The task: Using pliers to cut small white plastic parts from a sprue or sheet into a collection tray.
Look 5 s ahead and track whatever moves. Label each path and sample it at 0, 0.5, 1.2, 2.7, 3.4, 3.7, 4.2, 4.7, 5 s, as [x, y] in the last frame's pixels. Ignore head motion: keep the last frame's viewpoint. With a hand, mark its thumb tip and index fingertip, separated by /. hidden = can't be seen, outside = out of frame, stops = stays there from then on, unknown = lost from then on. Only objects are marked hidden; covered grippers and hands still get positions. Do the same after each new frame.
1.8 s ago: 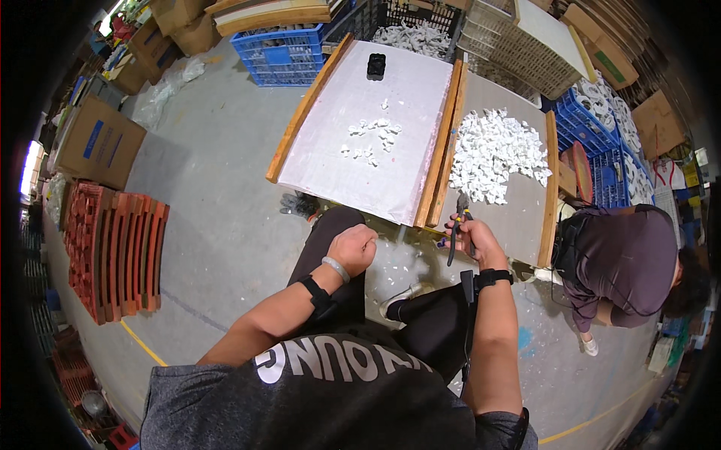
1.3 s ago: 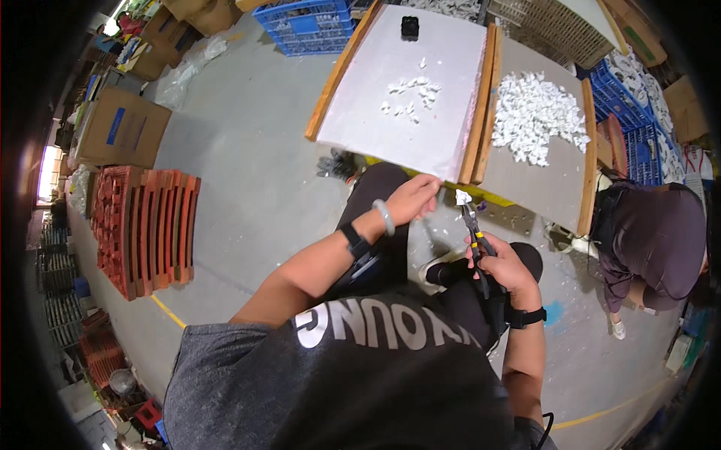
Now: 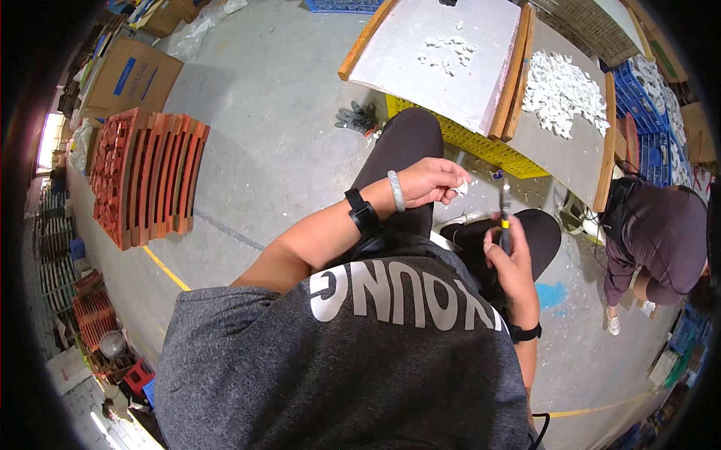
black and yellow cutting pliers: [505, 227] [480, 233] stops
right hand: [491, 246]/[494, 223] [475, 265]/[469, 237] [476, 259]/[467, 230] [480, 251]/[483, 229] [480, 249]/[487, 229] [482, 250]/[488, 228] [481, 251]/[484, 237] [479, 251]/[480, 237] [483, 250]/[486, 239]

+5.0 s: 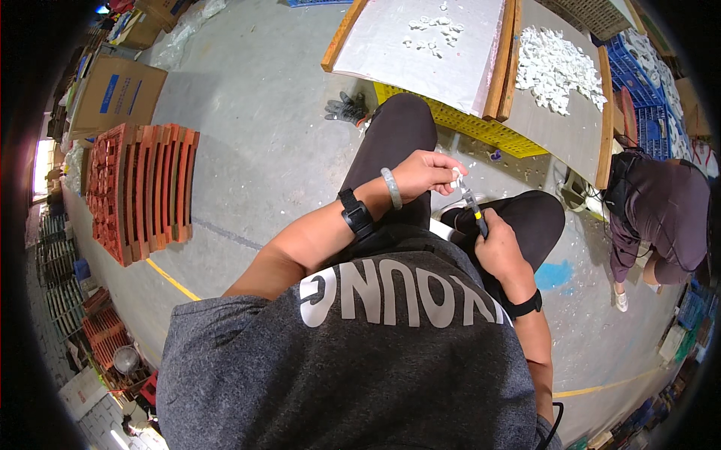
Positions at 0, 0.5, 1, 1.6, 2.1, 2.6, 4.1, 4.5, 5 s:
left hand: [456, 174]/[463, 175] [453, 172]/[464, 170] [454, 173]/[464, 169] [453, 174]/[461, 172] [448, 172]/[460, 164] [448, 166]/[459, 155] [452, 172]/[456, 178] [451, 172]/[454, 177] [451, 173]/[451, 182]
right hand: [484, 235]/[486, 224] [487, 242]/[492, 213] [484, 237]/[492, 213] [488, 234]/[489, 222] [486, 239]/[490, 214] [476, 249]/[468, 227] [470, 247]/[461, 233] stops

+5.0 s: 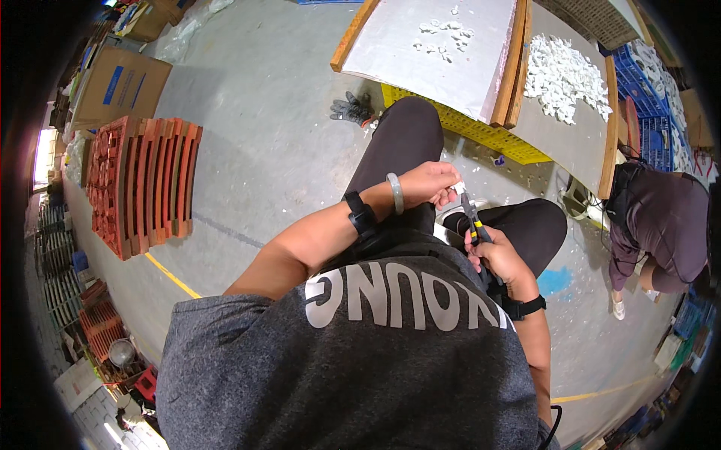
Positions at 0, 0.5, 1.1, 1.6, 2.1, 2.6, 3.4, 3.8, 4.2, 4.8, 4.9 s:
left hand: [458, 178]/[458, 188] [460, 178]/[459, 192] [456, 175]/[465, 184] [458, 178]/[466, 188] [453, 177]/[466, 186] [453, 172]/[459, 176] [454, 163]/[457, 175] [454, 170]/[458, 178] [453, 170]/[463, 173] [456, 174]/[464, 176] [456, 175]/[465, 176]
right hand: [476, 252]/[468, 242] [475, 253]/[468, 242] [475, 244]/[472, 233] [477, 241]/[481, 228] [483, 243]/[483, 235] [481, 245]/[481, 226] [474, 238]/[482, 212] [479, 238]/[484, 217] [479, 244]/[478, 224] [479, 242]/[487, 217] [479, 242]/[488, 216]

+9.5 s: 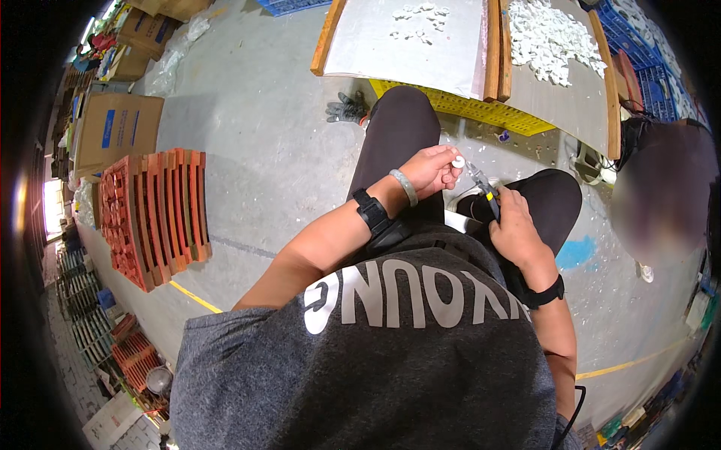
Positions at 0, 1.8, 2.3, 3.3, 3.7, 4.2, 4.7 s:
left hand: [456, 152]/[460, 160] [456, 158]/[460, 161] [455, 156]/[462, 162] [458, 158]/[464, 171] [461, 161]/[466, 176] stops

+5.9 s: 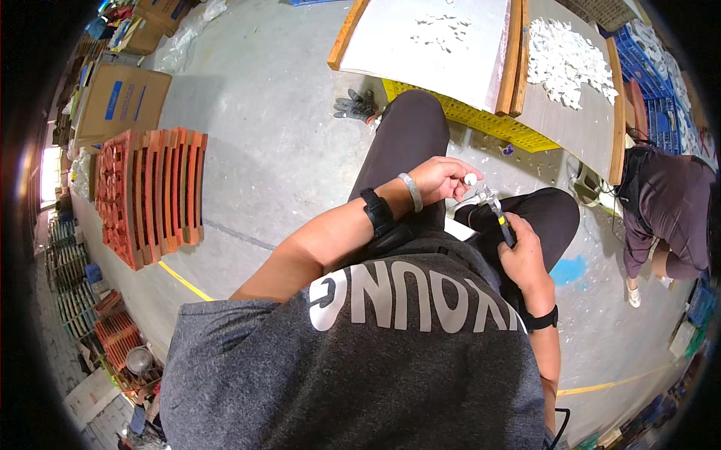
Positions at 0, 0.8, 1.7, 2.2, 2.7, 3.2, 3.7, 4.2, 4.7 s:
black and yellow cutting pliers: [501, 220] [494, 215] [492, 214] [493, 216] [506, 208] [508, 208] [510, 206] [543, 150] [544, 123]
small white plastic part: [470, 179] [470, 176] [470, 178] [470, 176] [468, 161] hidden hidden hidden hidden
left hand: [465, 172]/[480, 177] [467, 167]/[477, 182] [467, 167]/[476, 182] [466, 165]/[476, 181] [464, 157]/[477, 156] [426, 74]/[428, 72] [445, 93]/[446, 83] [438, 108]/[440, 105] [441, 109]/[442, 107]
right hand: [508, 242]/[506, 215] [504, 240]/[507, 205] [501, 238]/[502, 206] [501, 239]/[502, 206] [504, 229]/[501, 207] [502, 230]/[500, 208] [502, 228]/[500, 207] [545, 166]/[537, 144] [549, 128]/[541, 119]

